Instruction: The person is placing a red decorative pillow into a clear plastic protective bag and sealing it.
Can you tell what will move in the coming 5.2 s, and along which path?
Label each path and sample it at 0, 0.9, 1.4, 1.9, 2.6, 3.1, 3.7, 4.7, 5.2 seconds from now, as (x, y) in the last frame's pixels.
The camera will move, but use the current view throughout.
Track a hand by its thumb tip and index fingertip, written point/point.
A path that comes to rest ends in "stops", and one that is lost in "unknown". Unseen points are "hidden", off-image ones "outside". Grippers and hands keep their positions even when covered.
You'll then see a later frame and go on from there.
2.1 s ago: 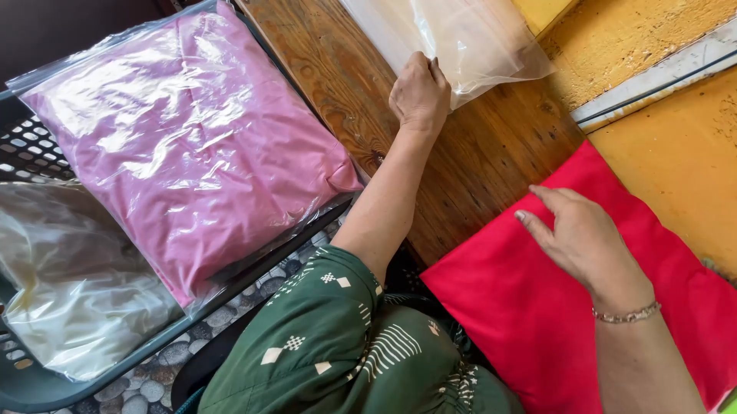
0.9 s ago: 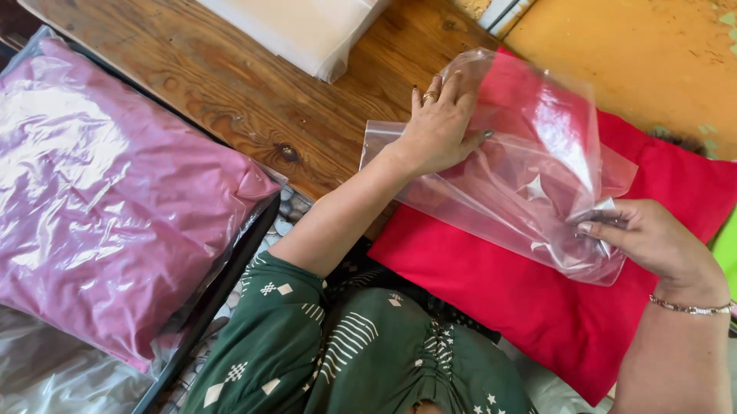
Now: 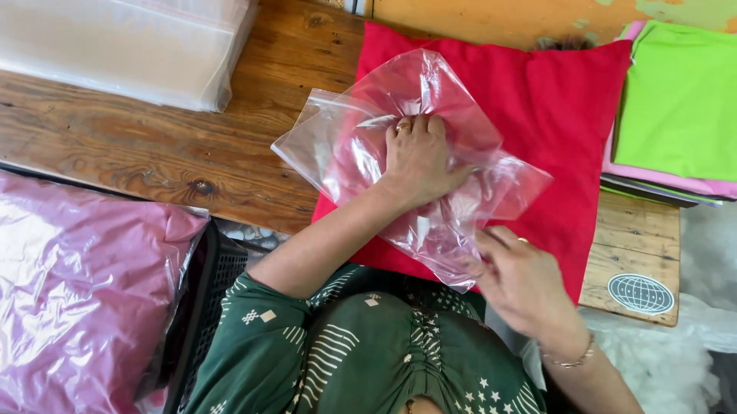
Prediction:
red pillow: (474, 161) (474, 161) (474, 161) (474, 161) (474, 161) (469, 162) (470, 162) (474, 173) (551, 171)
clear plastic zip bag: (415, 167) (487, 103) (462, 128) (361, 106) (370, 88) (363, 93) (352, 91) (320, 96) (375, 113)
left hand: (469, 169)/(437, 130) (377, 109)/(404, 74) (319, 92)/(343, 18) (494, 126)/(457, 98) (399, 63)/(397, 59) (435, 112)/(428, 91) (403, 92)/(409, 75) (381, 70)/(386, 52) (412, 105)/(428, 77)
right hand: (464, 260)/(468, 239) (578, 96)/(595, 113) (546, 149)/(558, 147) (467, 161)/(474, 167) (525, 150)/(511, 181) (541, 177)/(569, 181) (568, 179)/(567, 133) (421, 202)/(469, 137) unknown

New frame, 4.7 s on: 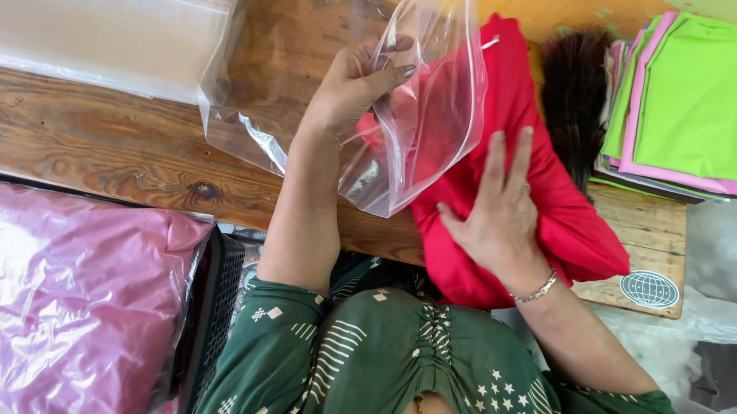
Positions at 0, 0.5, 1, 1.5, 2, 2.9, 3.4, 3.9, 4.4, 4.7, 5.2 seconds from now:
red pillow: (489, 173) (569, 169) (631, 166) (573, 217) (567, 250) (536, 173) (525, 162) (498, 150) (469, 174) (472, 159) (477, 137)
clear plastic zip bag: (340, 98) (400, 116) (384, 135) (371, 127) (396, 117) (409, 99) (389, 83) (344, 91) (333, 79) (350, 81) (390, 92)
left hand: (410, 71)/(413, 49) (440, 107)/(463, 80) (468, 150)/(505, 144) (477, 184)/(490, 150) (479, 161)/(497, 145) (550, 196)/(595, 124) (504, 160)/(522, 101) (553, 173)/(524, 93) (467, 158)/(445, 101) (464, 153)/(455, 104) (523, 171)/(536, 125)

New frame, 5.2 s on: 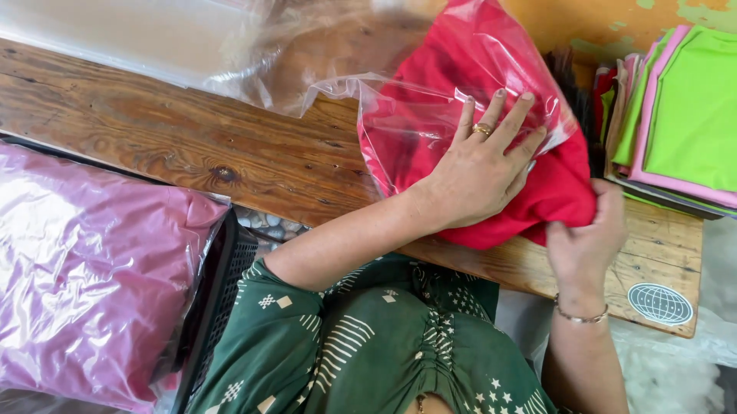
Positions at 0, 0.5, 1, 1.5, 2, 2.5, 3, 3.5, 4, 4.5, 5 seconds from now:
red pillow: (484, 132) (546, 136) (527, 123) (486, 149) (467, 134) (470, 170) (433, 145) (463, 151) (433, 130) (424, 141) (466, 138)
clear plastic zip bag: (403, 86) (451, 81) (455, 72) (394, 85) (387, 93) (345, 111) (396, 108) (413, 125) (422, 136) (412, 141) (455, 137)
left hand: (527, 166)/(541, 122) (467, 191)/(449, 147) (458, 208)/(465, 199) (487, 184)/(471, 156) (536, 192)/(528, 181) (514, 120)/(518, 134) (563, 182)/(593, 154) (524, 162)/(519, 93) (572, 182)/(574, 109) (526, 185)/(522, 111) (491, 165)/(470, 83)
right hand: (554, 224)/(582, 192) (629, 227)/(651, 216) (570, 218)/(592, 199) (555, 246)/(557, 207) (542, 211)/(556, 191) (558, 259)/(547, 225) (518, 240)/(529, 214) (538, 228)/(571, 181) (557, 177)/(559, 161) (459, 240)/(479, 176) (547, 220)/(578, 149)

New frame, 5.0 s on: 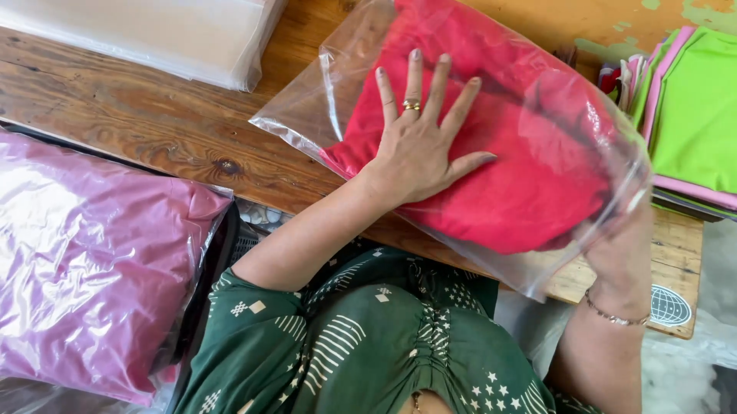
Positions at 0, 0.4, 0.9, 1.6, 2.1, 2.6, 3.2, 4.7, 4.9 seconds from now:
red pillow: (472, 132) (442, 120) (453, 114) (446, 111) (449, 113) (446, 109) (461, 106) (466, 134) (455, 134)
clear plastic zip bag: (461, 132) (447, 131) (447, 125) (457, 129) (454, 129) (458, 126) (466, 124) (466, 140) (455, 140)
left hand: (496, 160)/(478, 78) (490, 162)/(478, 92) (444, 133)/(408, 65) (440, 134)/(424, 71) (427, 127)/(405, 65) (424, 122)/(416, 69) (426, 113)/(375, 58) (505, 123)/(487, 56) (508, 126)/(506, 58)
right hand: (552, 215)/(585, 144) (473, 203)/(486, 169) (539, 203)/(544, 170) (432, 228)/(444, 160) (479, 203)/(490, 173) (459, 204)/(484, 149) (441, 220)/(455, 154) (519, 174)/(571, 121) (495, 159)/(538, 100)

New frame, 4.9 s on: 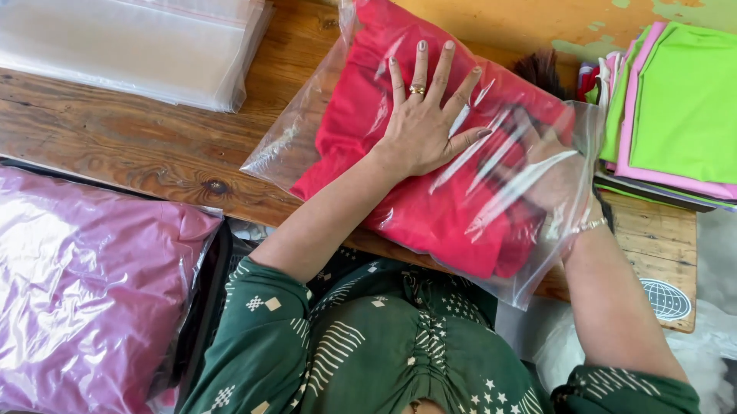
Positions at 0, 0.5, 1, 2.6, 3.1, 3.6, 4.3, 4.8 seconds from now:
red pillow: (435, 144) (413, 132) (418, 128) (395, 133) (365, 139) (395, 157) (381, 136) (390, 131)
clear plastic zip bag: (435, 149) (419, 143) (423, 135) (407, 148) (394, 153) (400, 161) (406, 154) (409, 145)
left hand: (485, 133)/(478, 67) (465, 127)/(463, 78) (453, 113)/(437, 76) (472, 163)/(466, 103) (461, 161)/(456, 99) (433, 123)/(424, 68) (429, 98)/(426, 50) (414, 72)/(387, 40)
right hand: (476, 165)/(515, 105) (456, 146)/(481, 94) (480, 161)/(491, 125) (478, 185)/(486, 138) (437, 206)/(458, 223) (483, 192)/(480, 165) (415, 184)/(427, 112) (429, 165)/(445, 105)

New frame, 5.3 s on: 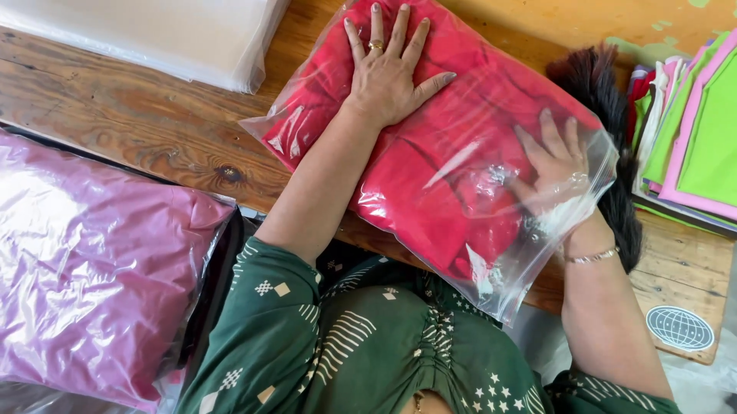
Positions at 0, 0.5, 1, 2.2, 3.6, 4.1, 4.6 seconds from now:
red pillow: (432, 138) (432, 134) (437, 134) (429, 136) (427, 137) (435, 138) (435, 123)
left hand: (452, 76)/(427, 17) (482, 92)/(441, 77) (511, 170)/(500, 108) (495, 175)/(491, 108) (496, 200)/(503, 122) (503, 166)/(505, 109) (544, 173)/(529, 113)
right hand: (501, 177)/(514, 124) (437, 242)/(458, 197) (468, 242)/(464, 201) (473, 234)/(480, 195) (564, 143)/(600, 104) (475, 244)/(486, 190) (430, 229)/(426, 218)

